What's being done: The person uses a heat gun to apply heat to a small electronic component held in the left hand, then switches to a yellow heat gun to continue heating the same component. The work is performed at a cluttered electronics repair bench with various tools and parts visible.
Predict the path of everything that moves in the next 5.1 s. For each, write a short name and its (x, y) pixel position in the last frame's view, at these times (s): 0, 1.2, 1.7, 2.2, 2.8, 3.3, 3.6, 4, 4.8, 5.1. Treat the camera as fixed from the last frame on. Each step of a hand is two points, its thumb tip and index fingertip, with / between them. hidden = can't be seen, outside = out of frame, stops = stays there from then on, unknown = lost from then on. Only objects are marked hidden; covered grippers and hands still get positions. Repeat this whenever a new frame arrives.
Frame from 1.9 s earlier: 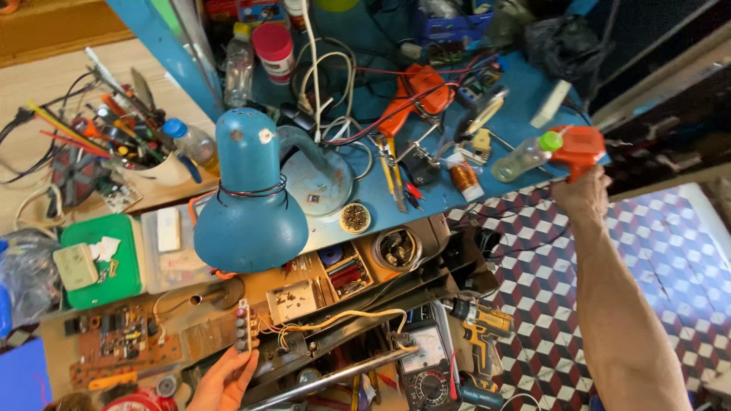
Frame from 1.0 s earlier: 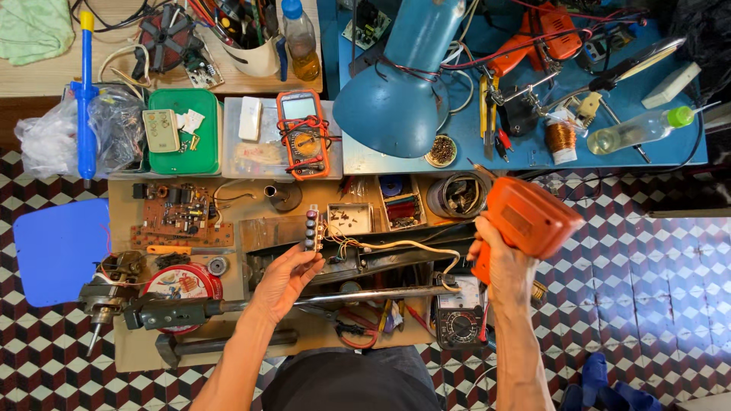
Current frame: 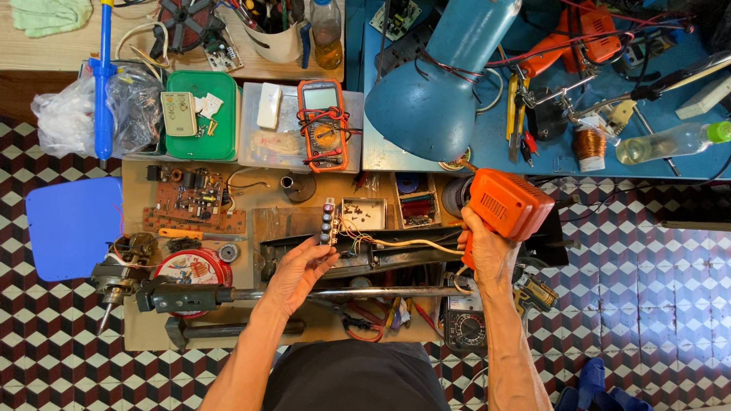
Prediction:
orange soldering gun: (508, 204) (509, 208) (518, 204) (517, 207) (520, 206) (519, 206) (520, 207) (517, 206) (516, 207) (522, 211)

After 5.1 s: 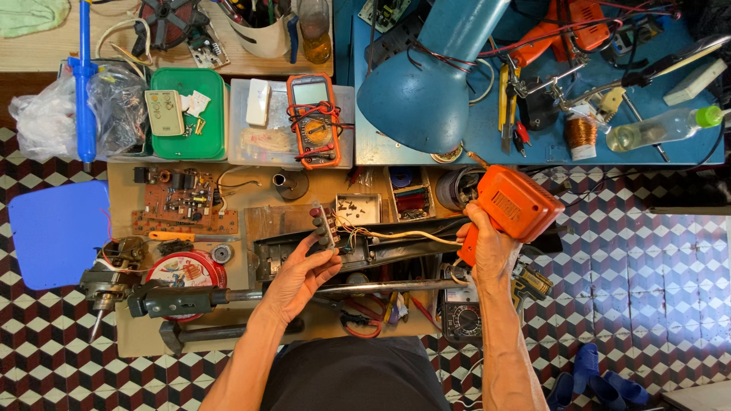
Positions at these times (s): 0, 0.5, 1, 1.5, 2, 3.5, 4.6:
orange soldering gun: (516, 203) (511, 202) (514, 200) (517, 207) (512, 213) (505, 205) (400, 273)
right hand: (471, 206)/(475, 203) (467, 205)/(471, 203) (469, 202)/(472, 201) (472, 212)/(473, 209) (469, 215)/(472, 211) (463, 210)/(465, 208) (372, 293)/(385, 265)

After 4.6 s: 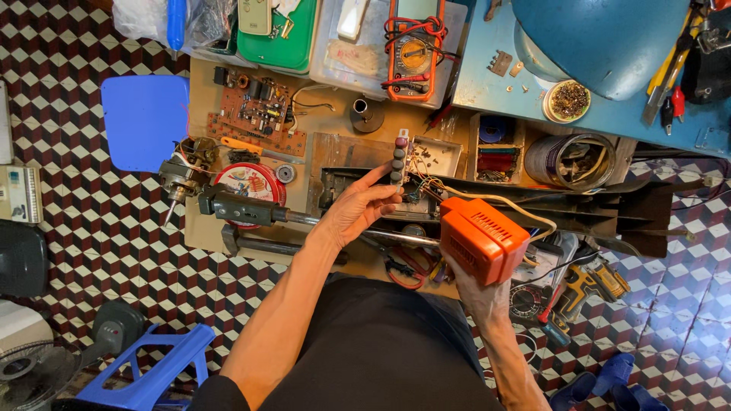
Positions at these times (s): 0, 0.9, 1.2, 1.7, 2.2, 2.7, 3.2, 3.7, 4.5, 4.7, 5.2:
orange soldering gun: (482, 239) (472, 230) (471, 231) (467, 231) (466, 232) (562, 246) (639, 201) (635, 203) (651, 212) (641, 203) (642, 205)
right hand: (443, 250)/(468, 225) (440, 246)/(458, 223) (437, 246)/(457, 216) (437, 242)/(447, 216) (437, 243)/(449, 217) (506, 246)/(523, 234) (580, 192)/(618, 185) (576, 194)/(608, 187) (585, 200)/(585, 197) (577, 195)/(576, 194) (578, 196)/(579, 195)

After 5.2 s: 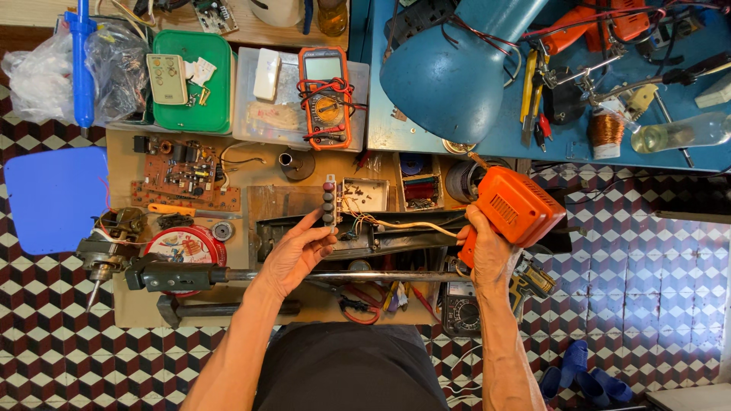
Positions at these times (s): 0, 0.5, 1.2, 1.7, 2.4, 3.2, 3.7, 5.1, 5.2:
orange soldering gun: (517, 207) (522, 208) (517, 205) (522, 208) (524, 206) (527, 222) (488, 239) (506, 198) (507, 198)
right hand: (472, 209)/(473, 207) (475, 209)/(474, 207) (473, 208)/(472, 205) (475, 209)/(475, 206) (476, 207)/(477, 205) (483, 225)/(476, 220) (443, 252)/(438, 245) (464, 201)/(488, 187) (466, 201)/(488, 187)

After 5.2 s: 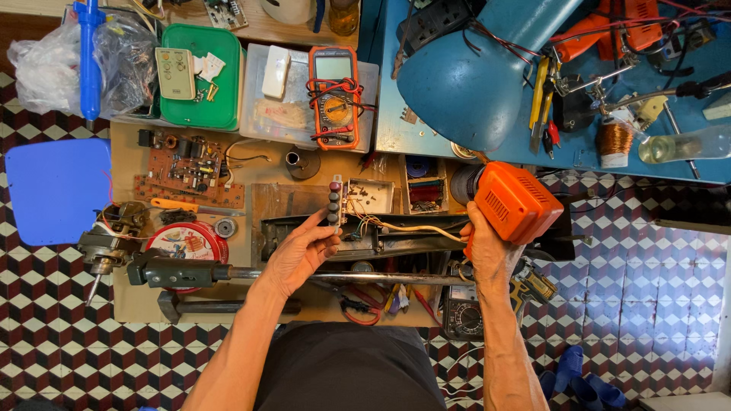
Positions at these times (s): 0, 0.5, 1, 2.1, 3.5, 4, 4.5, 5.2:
orange soldering gun: (515, 202) (516, 201) (428, 261) (405, 259) stops
right hand: (473, 204)/(496, 191) (476, 204)/(501, 191) (394, 277)/(412, 254) (381, 280)/(389, 260) (376, 277)/(387, 250) stops

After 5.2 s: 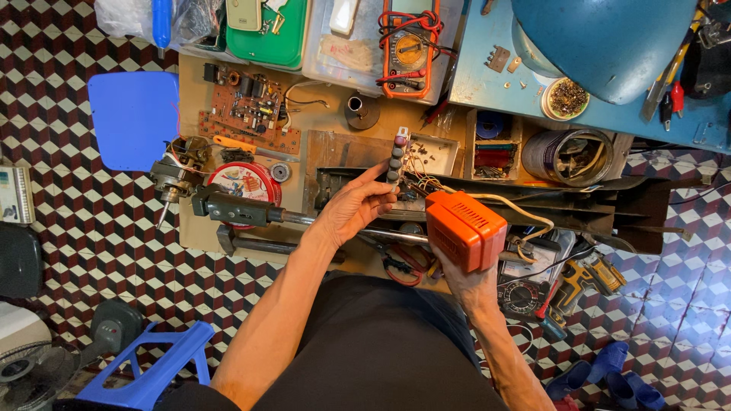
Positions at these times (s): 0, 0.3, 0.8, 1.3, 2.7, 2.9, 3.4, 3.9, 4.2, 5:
orange soldering gun: (465, 229) (467, 229) (465, 229) (464, 230) (464, 229) (463, 230) (464, 229) (463, 230) (476, 235) (529, 240)
push-button switch block with wires: (397, 156) (398, 156) (398, 157) (397, 156) (397, 156) (396, 157) (397, 156) (397, 157) (397, 154) (392, 119)
left hand: (384, 183)/(390, 163) (385, 183)/(391, 162) (385, 184)/(390, 162) (385, 184)/(390, 162) (385, 184)/(391, 162) (385, 184)/(391, 162) (386, 184)/(391, 163) (385, 184)/(390, 163) (385, 183)/(391, 160) (379, 149)/(379, 129)
right hand: (431, 243)/(448, 215) (432, 243)/(449, 216) (430, 244)/(446, 214) (431, 244)/(448, 215) (432, 245)/(449, 217) (431, 245)/(449, 219) (430, 243)/(447, 215) (431, 244)/(448, 216) (437, 246)/(455, 225) (493, 244)/(514, 230)

